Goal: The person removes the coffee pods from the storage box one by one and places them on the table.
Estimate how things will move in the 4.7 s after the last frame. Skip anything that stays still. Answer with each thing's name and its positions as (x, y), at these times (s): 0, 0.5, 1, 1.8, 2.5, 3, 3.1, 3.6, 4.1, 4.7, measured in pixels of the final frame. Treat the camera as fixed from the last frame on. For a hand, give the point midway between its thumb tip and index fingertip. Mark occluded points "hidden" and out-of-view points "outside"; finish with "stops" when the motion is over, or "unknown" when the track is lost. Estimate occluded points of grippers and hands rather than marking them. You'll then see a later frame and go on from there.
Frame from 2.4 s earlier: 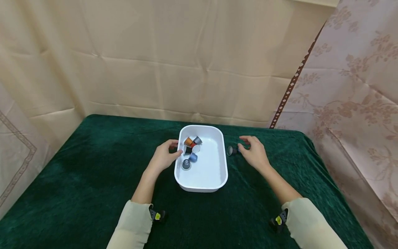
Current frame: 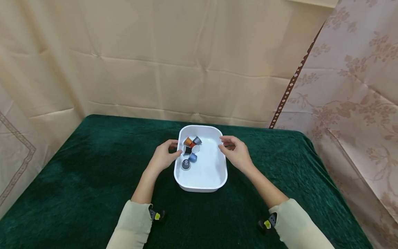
right hand: (220, 142) (214, 144) (209, 146) (202, 148) (195, 151) (192, 153) (192, 153) (191, 153) (191, 155) (190, 156)

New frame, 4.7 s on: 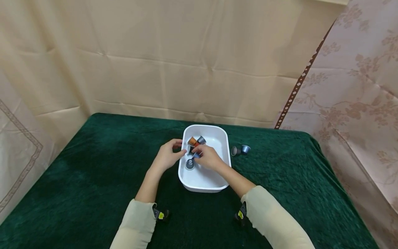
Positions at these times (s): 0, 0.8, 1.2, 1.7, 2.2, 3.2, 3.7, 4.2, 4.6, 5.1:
blue coffee pod: (197, 156) (198, 154) (200, 152) (201, 149) (203, 148) (215, 145) (220, 143) (225, 144) (231, 143) (238, 143)
right hand: (194, 156) (195, 154) (197, 153) (200, 150) (204, 148) (214, 145) (219, 143) (224, 143) (230, 142) (237, 142)

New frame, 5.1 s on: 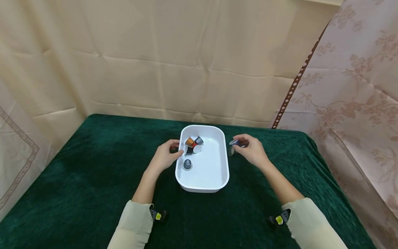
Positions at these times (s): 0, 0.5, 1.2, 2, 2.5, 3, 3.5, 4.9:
blue coffee pod: (235, 143) (241, 143) (250, 144) (254, 147) stops
right hand: (235, 142) (242, 142) (250, 143) (255, 146) stops

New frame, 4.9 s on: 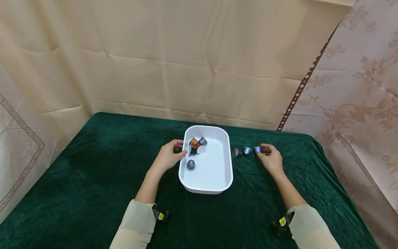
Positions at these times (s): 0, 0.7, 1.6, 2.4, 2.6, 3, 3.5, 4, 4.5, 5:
right hand: (261, 148) (266, 145) (259, 142) (249, 142) (246, 142) (239, 141) (232, 142) (225, 144) (215, 147) (205, 152)

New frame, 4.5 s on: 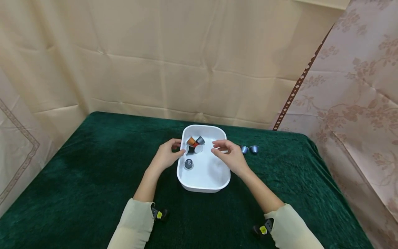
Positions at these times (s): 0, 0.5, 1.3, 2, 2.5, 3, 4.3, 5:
silver-gray coffee pod: (188, 164) (188, 164) (188, 164) (188, 164) (188, 164) (188, 163) (196, 156) (201, 151)
right hand: (214, 146) (203, 151) (194, 157) (189, 161) (186, 162) (187, 162) (196, 152) (202, 147)

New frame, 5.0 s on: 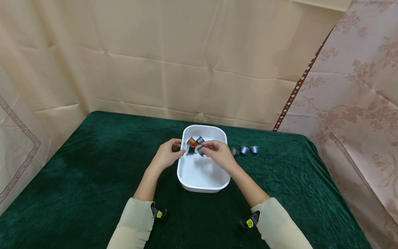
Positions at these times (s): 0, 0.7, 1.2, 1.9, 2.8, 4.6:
silver-gray coffee pod: (201, 151) (206, 148) (210, 146) (217, 145) (229, 144) (248, 144)
right hand: (203, 147) (208, 144) (213, 142) (220, 141) (231, 139) (252, 141)

